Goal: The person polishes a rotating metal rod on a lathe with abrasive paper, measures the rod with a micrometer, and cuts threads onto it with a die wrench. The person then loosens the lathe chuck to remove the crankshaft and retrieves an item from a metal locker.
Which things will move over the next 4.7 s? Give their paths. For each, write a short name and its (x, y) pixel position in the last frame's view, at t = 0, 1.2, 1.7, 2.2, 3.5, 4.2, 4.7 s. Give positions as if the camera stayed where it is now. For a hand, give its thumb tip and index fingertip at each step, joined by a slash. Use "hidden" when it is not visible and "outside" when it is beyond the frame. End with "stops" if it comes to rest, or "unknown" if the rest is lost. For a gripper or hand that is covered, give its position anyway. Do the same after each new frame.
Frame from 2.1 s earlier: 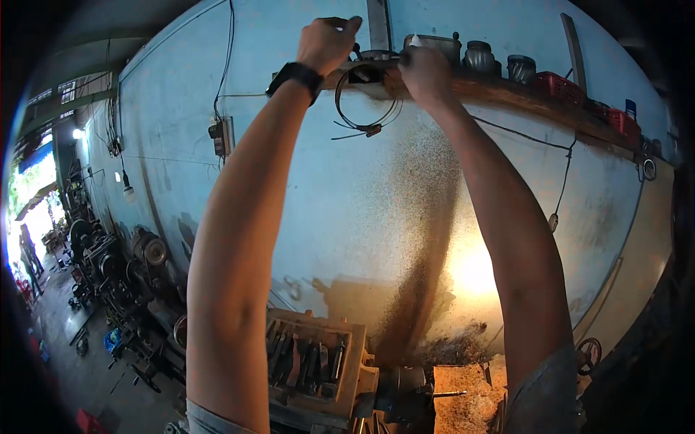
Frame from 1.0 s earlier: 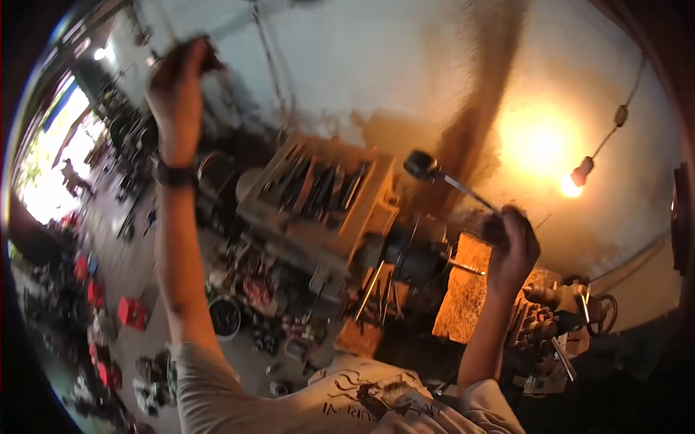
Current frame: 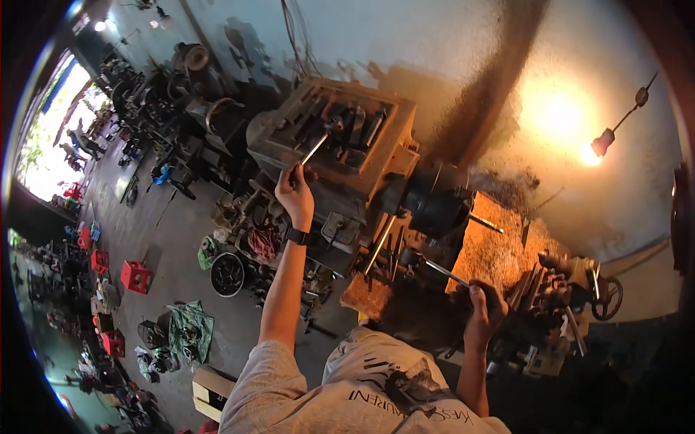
small die wrench with steel handle: (314, 150) hidden (288, 137) (297, 142) stops
large die wrench with steel handle: (443, 271) (346, 141) (320, 147) (320, 141) (488, 254) (490, 256) (499, 252)
left hand: (300, 166)/(303, 164) (356, 150)/(349, 160) (307, 133)/(302, 135) (323, 148)/(315, 146) (477, 276)/(475, 276) (488, 276)/(485, 277) (505, 255)/(508, 259)
right hand: (477, 286)/(472, 283) (474, 305)/(470, 300) (427, 291)/(422, 286) (427, 295)/(422, 290) (501, 238)/(506, 227) (500, 233)/(500, 226) (498, 243)/(506, 225)

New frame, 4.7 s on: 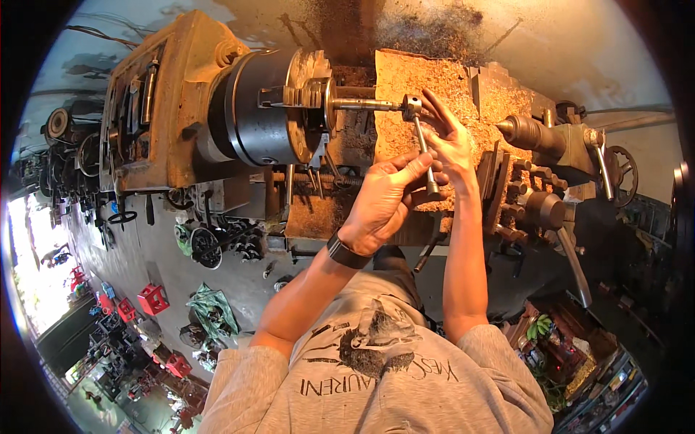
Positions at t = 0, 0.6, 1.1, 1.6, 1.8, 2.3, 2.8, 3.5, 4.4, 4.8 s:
large die wrench with steel handle: (421, 143) (419, 71) (401, 135) (409, 150) (427, 75) (425, 66) (416, 107) (410, 148) (415, 77) (408, 149)
left hand: (422, 156)/(434, 158) (390, 153)/(408, 154) (379, 154)/(391, 149) (322, 83)/(310, 61) (315, 76)/(311, 70) (316, 75)/(311, 73) (319, 73)/(310, 73) (306, 77)/(303, 74) (318, 77)/(314, 78) (306, 83)/(303, 82)
right hand: (419, 126)/(425, 92) (416, 102)/(407, 103) (429, 94)/(422, 109) (421, 122)/(423, 114) (448, 74)/(433, 62) (459, 65)/(433, 51) (442, 78)/(426, 71) (438, 140)/(427, 118) (439, 41)/(422, 37) (399, 199)/(418, 164)

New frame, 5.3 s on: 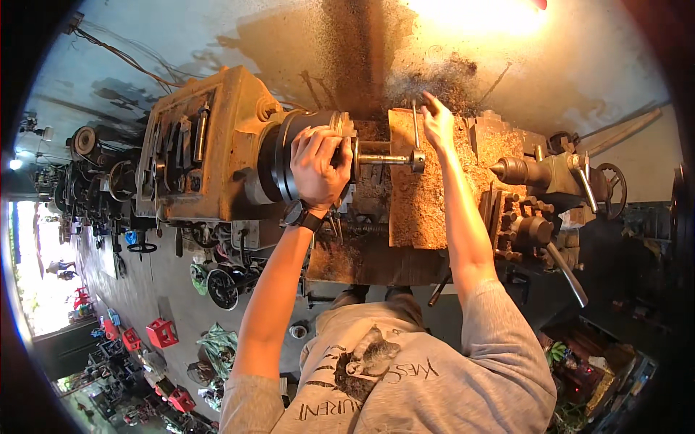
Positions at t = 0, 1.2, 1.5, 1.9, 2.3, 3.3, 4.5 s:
large die wrench with steel handle: (416, 136) (418, 179) (431, 146) (418, 199) (421, 168) (424, 135) (421, 160)
right hand: (423, 103)/(422, 95) (414, 196)/(420, 180) (439, 128)/(439, 119) (431, 214)/(417, 217) (469, 159)/(433, 147) (458, 117)/(432, 106) (445, 149)/(429, 151)

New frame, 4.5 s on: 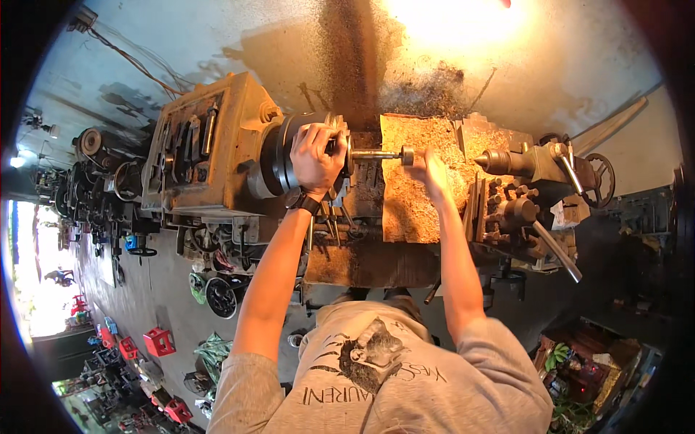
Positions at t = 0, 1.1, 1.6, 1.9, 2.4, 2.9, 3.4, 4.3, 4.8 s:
large die wrench with steel handle: (409, 158) (401, 174) (406, 190) (406, 176) (436, 127) (368, 181) (173, 165) (181, 170) (181, 170)
left hand: (341, 136)/(335, 134) (392, 170)/(398, 177) (404, 166)/(415, 171) (403, 184)/(404, 186) (403, 185)/(406, 184) (316, 225)/(315, 202) (175, 185)/(179, 190) (345, 240)/(343, 237) (340, 237)/(344, 241)
right hand: (430, 146)/(417, 151) (423, 155)/(409, 169) (422, 149)/(417, 152) (421, 138)/(415, 159) (436, 151)/(437, 138) (430, 124)/(396, 134) (251, 227)/(252, 230) (344, 225)/(336, 221) (365, 233)/(360, 232)

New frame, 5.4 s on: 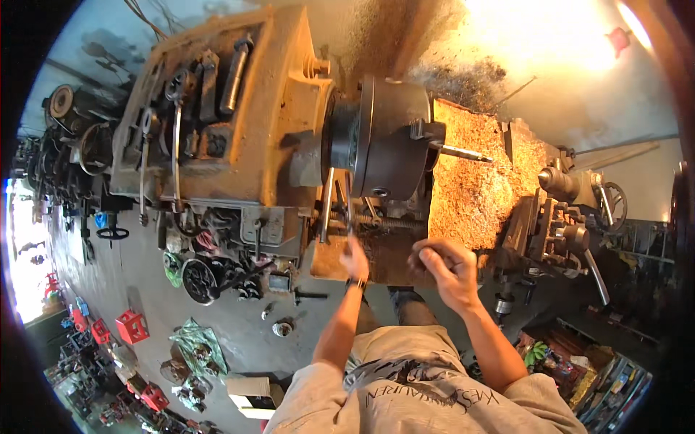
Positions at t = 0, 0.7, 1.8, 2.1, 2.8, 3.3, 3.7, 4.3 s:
T-handle chuck key: (351, 222) (291, 233) (472, 96) (433, 80) (428, 85) (435, 58) (435, 54) (425, 59)
steel extension pipe: (327, 204) (327, 204) (327, 204) (327, 204) (325, 226) (407, 288) (601, 234) (533, 107)
left hand: (349, 236)/(353, 246) (284, 226)/(278, 231) (453, 107)/(393, 32) (446, 98)/(387, 24) (450, 103)/(389, 50) (461, 76)/(397, 35) (465, 78)/(386, 19) (465, 72)/(381, 49)
right hand: (424, 252)/(417, 248) (419, 110)/(427, 102) (595, 160)/(598, 140) (549, 227)/(552, 201) (314, 240)/(325, 234) (417, 321)/(423, 314) (618, 277)/(621, 280) (588, 155)/(591, 152)

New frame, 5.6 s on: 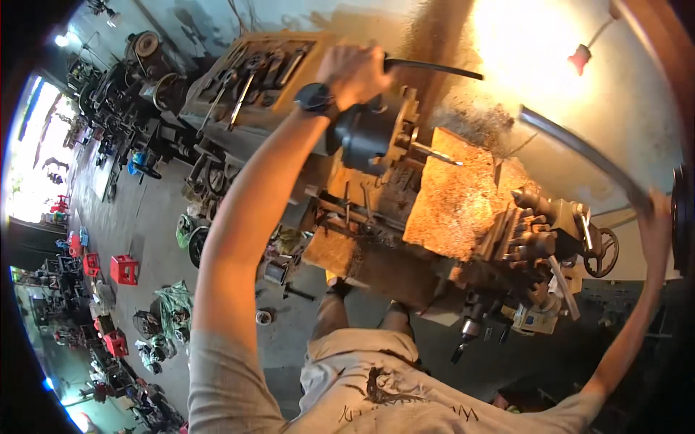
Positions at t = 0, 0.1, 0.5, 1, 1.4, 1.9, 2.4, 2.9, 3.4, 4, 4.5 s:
T-handle chuck key: (391, 63) (410, 65) (416, 76) (406, 70) (402, 73) (364, 71) (369, 73) (362, 92) (384, 95) (374, 89) (384, 85)
steel extension pipe: (592, 155) (562, 227) (356, 224) (345, 210) (337, 200) stops
steel crankshaft: (432, 153) (432, 153) (432, 153) (432, 153) (432, 153) (439, 157) (440, 155) (437, 160) (435, 160) (428, 131) (428, 131)
left hand: (402, 72)/(368, 65) (417, 75)/(384, 68) (412, 77)/(388, 60) (413, 77)/(379, 59) (410, 79)/(388, 56) (319, 79)/(295, 78) (315, 76)/(302, 73) (318, 97)/(303, 90) (355, 92)/(337, 77) (348, 104)/(338, 82) (362, 95)/(344, 82)
right hand: (641, 201)/(646, 193) (608, 287)/(614, 286) (354, 259)/(359, 264) (327, 210)/(337, 216) (373, 241)/(371, 246) (424, 153)/(418, 169) (423, 137)/(417, 130) (420, 142)/(415, 134) (423, 159)/(417, 157) (486, 112)/(484, 98) (507, 121)/(507, 110)

